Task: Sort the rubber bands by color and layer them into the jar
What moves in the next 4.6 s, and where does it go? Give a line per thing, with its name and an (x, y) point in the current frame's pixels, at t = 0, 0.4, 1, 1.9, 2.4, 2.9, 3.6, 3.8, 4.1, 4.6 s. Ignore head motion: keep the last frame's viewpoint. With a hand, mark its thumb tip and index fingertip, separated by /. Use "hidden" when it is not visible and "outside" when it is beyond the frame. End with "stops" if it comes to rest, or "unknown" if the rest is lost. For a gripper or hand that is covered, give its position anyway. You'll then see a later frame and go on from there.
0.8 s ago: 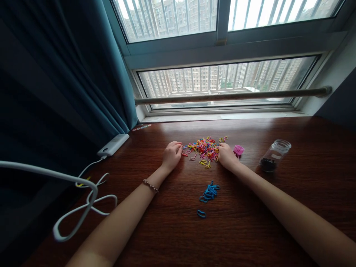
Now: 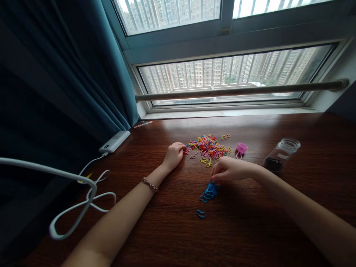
pink jar lid: (241, 149) (241, 149) (241, 149) (241, 149) (241, 149) (241, 149) (241, 149) (241, 149) (252, 147) (252, 147)
blue rubber band: hidden hidden (190, 147) (217, 187) hidden hidden hidden hidden hidden hidden
left hand: (183, 149)/(188, 148) (183, 148)/(187, 145) (188, 149)/(191, 147) (214, 191)/(217, 192) (189, 151)/(193, 147) (191, 153)/(193, 148) (187, 152)/(190, 153) stops
right hand: (213, 179)/(216, 185) (219, 149)/(212, 147) (217, 150)/(213, 148) (221, 148)/(221, 146) (220, 150)/(219, 145) (224, 146)/(218, 143) (221, 148)/(220, 140) (221, 147)/(221, 142) (234, 142)/(229, 139) (231, 144)/(226, 144)

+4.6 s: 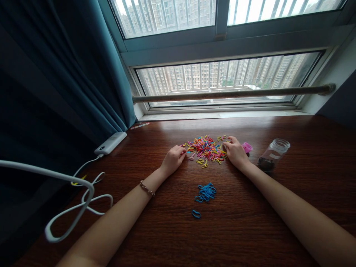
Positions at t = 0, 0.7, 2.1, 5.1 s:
blue rubber band: (186, 152) (208, 184) hidden hidden
left hand: (186, 154)/(187, 154) (207, 184)/(209, 184) (186, 151)/(186, 148) (186, 149)/(187, 150)

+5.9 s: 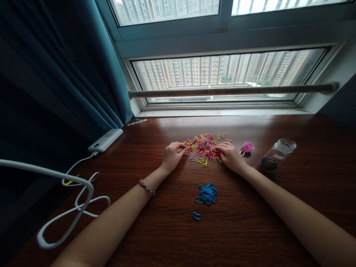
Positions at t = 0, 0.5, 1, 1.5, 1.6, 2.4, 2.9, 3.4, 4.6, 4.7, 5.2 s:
blue rubber band: hidden (187, 148) (214, 188) hidden hidden hidden hidden hidden hidden hidden hidden
blue rubber band: hidden hidden (220, 145) (207, 160) (205, 177) (206, 189) hidden hidden hidden hidden hidden
left hand: (186, 149)/(186, 149) (187, 148)/(187, 149) (213, 190)/(215, 190) (206, 178)/(204, 181) (199, 166)/(198, 173) (191, 143)/(194, 140) (193, 144)/(196, 141) (192, 144)/(196, 143) (191, 145)/(191, 146) (190, 143)/(191, 144) (188, 142)/(188, 141)
right hand: (220, 151)/(213, 149) (219, 149)/(217, 150) (222, 145)/(220, 146) (208, 161)/(208, 164) (206, 171)/(206, 173) (209, 194)/(207, 192) (217, 149)/(215, 151) (213, 154)/(209, 149) (221, 144)/(215, 145) (222, 144)/(216, 144) (219, 146)/(214, 145)

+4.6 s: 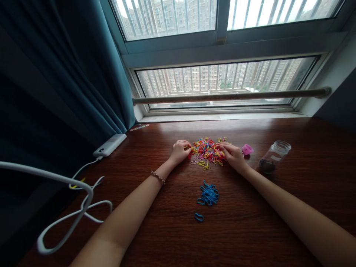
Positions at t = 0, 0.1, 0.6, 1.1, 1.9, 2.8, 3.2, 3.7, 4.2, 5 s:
blue rubber band: hidden hidden hidden hidden (216, 147) (205, 163) hidden hidden hidden hidden
blue rubber band: hidden hidden hidden hidden hidden hidden (196, 144) (214, 182) hidden hidden
left hand: (192, 148)/(192, 149) (192, 147)/(192, 148) (190, 146)/(190, 145) (188, 146)/(194, 142) (185, 146)/(193, 144) (189, 144)/(190, 144) (196, 146)/(197, 146) (215, 182)/(214, 182) (194, 151)/(199, 151) (191, 151)/(198, 150)
right hand: (221, 147)/(215, 148) (222, 147)/(216, 146) (219, 149)/(214, 148) (215, 154)/(209, 153) (219, 149)/(214, 149) (210, 160)/(206, 163) (216, 149)/(213, 153) (216, 155)/(212, 156) (220, 149)/(217, 149) (222, 146)/(218, 146)

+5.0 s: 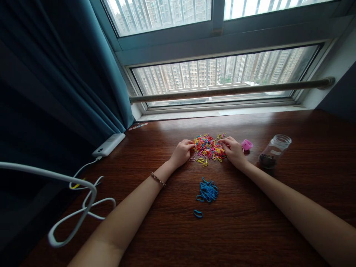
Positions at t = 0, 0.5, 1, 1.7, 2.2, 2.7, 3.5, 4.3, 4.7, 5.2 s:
blue rubber band: hidden hidden hidden hidden (198, 148) (209, 181) hidden hidden hidden hidden
blue rubber band: hidden hidden hidden hidden hidden hidden hidden hidden (220, 142) (209, 156)
left hand: (190, 149)/(197, 147) (189, 144)/(193, 143) (191, 146)/(195, 146) (190, 147)/(195, 146) (198, 149)/(200, 147) (209, 182)/(210, 181) (195, 153)/(205, 148) (194, 149)/(198, 147) (192, 148)/(193, 149) (193, 147)/(195, 147)
right hand: (221, 143)/(217, 143) (219, 144)/(217, 145) (217, 145)/(216, 145) (210, 150)/(208, 152) (223, 145)/(217, 142) (225, 143)/(219, 141) (226, 143)/(220, 138) (226, 143)/(219, 141) (226, 143)/(219, 142) (215, 155)/(209, 161)

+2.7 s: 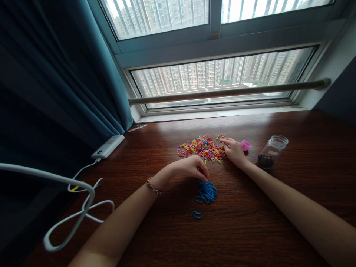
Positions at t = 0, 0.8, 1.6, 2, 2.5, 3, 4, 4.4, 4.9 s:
blue rubber band: hidden hidden hidden (219, 143) (207, 157) hidden hidden hidden hidden
blue rubber band: hidden hidden hidden hidden hidden hidden (203, 153) (208, 185) hidden
left hand: (208, 183)/(209, 182) (194, 154)/(204, 149) (193, 150)/(197, 148) (191, 149)/(192, 150) (192, 148)/(194, 148) (192, 149)/(192, 150) (202, 154)/(202, 153) (209, 187)/(209, 183) (191, 145)/(193, 145)
right hand: (224, 144)/(218, 142) (224, 143)/(218, 138) (225, 144)/(218, 142) (225, 144)/(218, 143) (214, 156)/(207, 161) (216, 156)/(208, 160) (214, 155)/(210, 152) (210, 159)/(207, 154) (217, 152)/(211, 154)

